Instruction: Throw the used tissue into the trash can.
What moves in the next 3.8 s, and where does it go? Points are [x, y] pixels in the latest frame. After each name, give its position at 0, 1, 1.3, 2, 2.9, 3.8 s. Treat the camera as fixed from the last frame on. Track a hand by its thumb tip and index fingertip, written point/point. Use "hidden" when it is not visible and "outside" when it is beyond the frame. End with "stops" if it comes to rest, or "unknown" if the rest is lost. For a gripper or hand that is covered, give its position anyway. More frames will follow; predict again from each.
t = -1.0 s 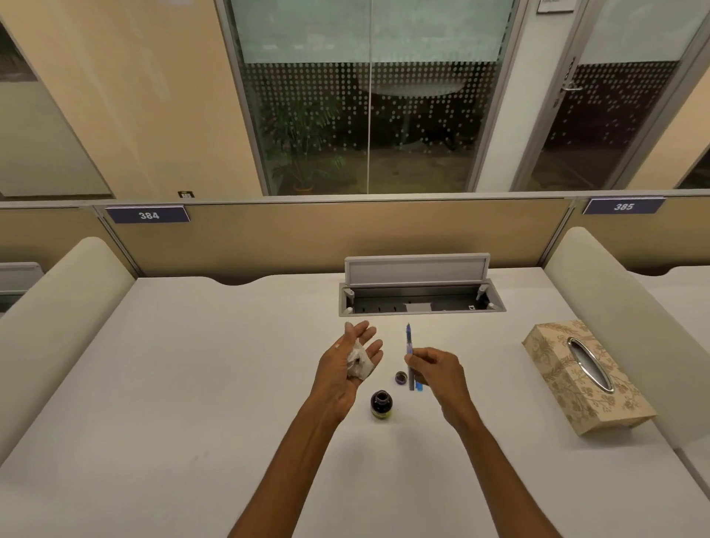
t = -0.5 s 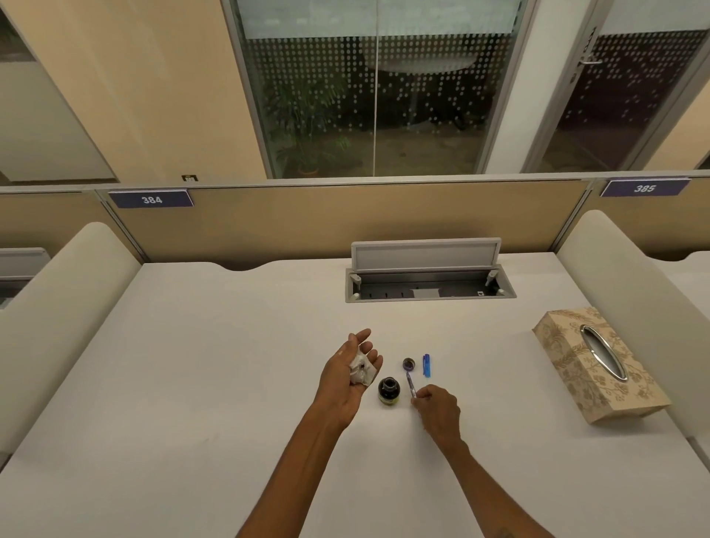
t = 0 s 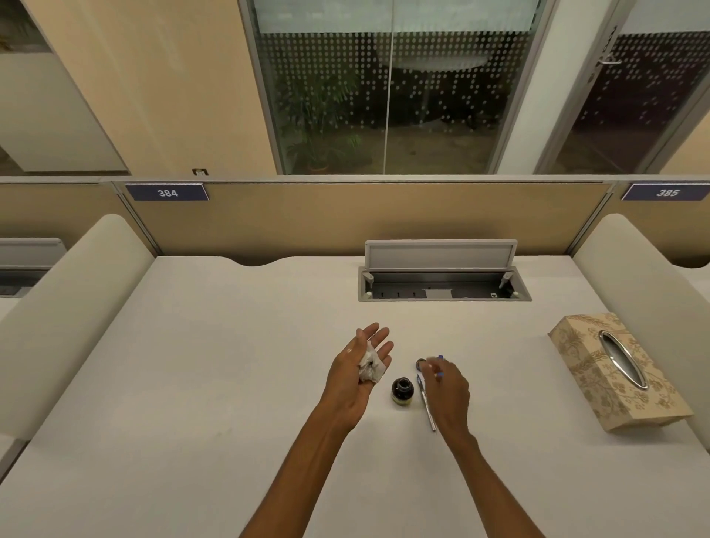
crumpled white tissue: [372, 365] [284, 347] [240, 374] outside outside outside
left hand: [362, 335]/[377, 329] [279, 354]/[288, 334] [238, 379]/[237, 362] outside/[169, 528] outside outside
right hand: [425, 364]/[425, 364] [295, 347]/[291, 334] [250, 383]/[238, 368] outside outside outside

